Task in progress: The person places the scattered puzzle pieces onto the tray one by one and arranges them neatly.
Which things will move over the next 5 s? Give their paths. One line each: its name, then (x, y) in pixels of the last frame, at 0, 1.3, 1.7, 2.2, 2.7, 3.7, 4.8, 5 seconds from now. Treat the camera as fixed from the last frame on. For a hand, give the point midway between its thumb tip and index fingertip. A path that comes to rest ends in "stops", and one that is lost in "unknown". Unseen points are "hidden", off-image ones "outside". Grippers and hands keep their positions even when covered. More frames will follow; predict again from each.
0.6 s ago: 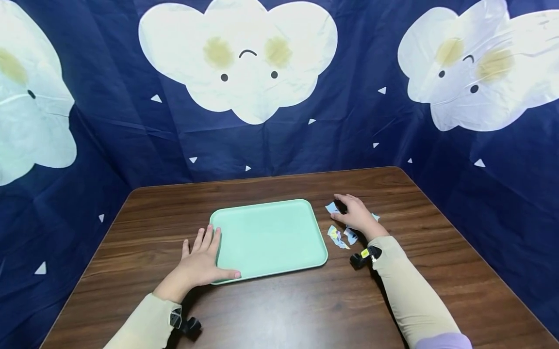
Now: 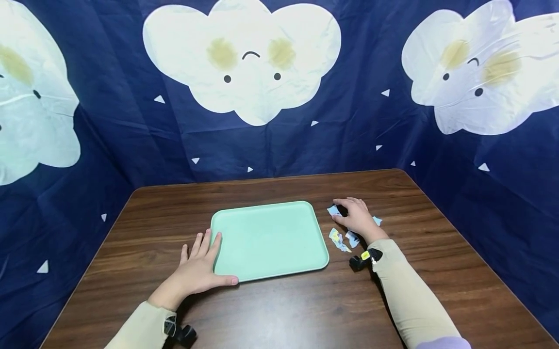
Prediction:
light blue puzzle piece: (334, 210) (306, 207) (295, 209) (282, 212) (278, 213) (247, 218) (228, 221) (228, 222)
right hand: (327, 209) (299, 205) (287, 208) (273, 210) (270, 211) (237, 216) (220, 220) (219, 220)

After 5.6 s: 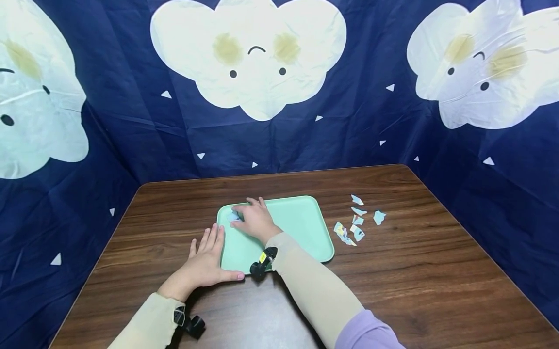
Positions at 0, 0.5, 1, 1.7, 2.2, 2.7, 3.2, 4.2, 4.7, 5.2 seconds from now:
right hand: (223, 217) (222, 216) (225, 213) (247, 201) (268, 193) (293, 186) (315, 184) (347, 188) (349, 194) (350, 196)

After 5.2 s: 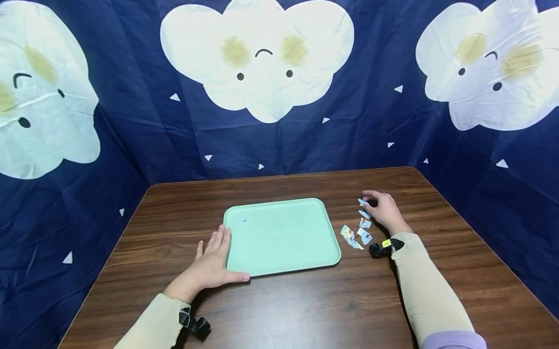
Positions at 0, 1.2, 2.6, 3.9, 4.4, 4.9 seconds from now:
small blue and pink puzzle piece: (362, 202) (346, 198) (303, 200) (277, 208) (269, 212) (261, 213)
right hand: (358, 199) (341, 192) (294, 195) (268, 202) (260, 205) (253, 208)

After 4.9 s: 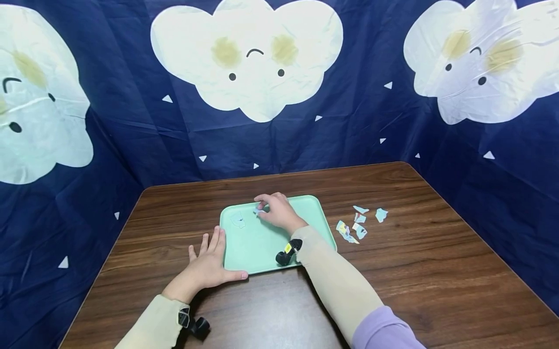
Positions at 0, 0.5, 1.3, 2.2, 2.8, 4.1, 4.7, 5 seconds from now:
right hand: (248, 207) (242, 208) (240, 210) (249, 204) (272, 202) (326, 195) (345, 200) (351, 203)

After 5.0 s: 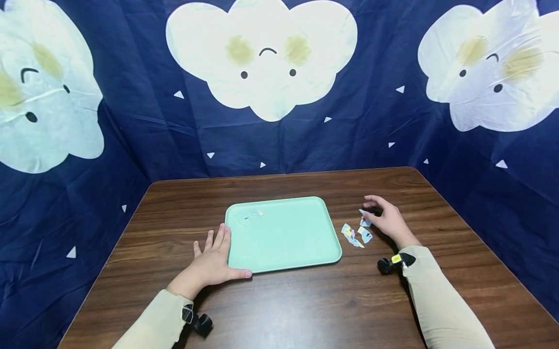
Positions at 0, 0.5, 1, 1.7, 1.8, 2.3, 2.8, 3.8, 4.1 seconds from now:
narrow light blue puzzle piece: (363, 211) (365, 213) (366, 211) (353, 207) (352, 207) (339, 202) (325, 199) (309, 200) (301, 202)
right hand: (358, 206) (362, 208) (363, 207) (350, 202) (348, 201) (334, 196) (319, 194) (298, 195) (292, 196)

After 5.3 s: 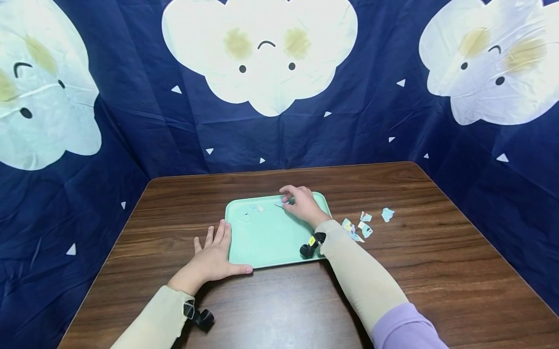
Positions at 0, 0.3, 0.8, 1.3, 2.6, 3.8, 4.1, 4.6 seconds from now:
right hand: (273, 198) (270, 200) (267, 201) (263, 200) (274, 195) (337, 197) (354, 203) (358, 212)

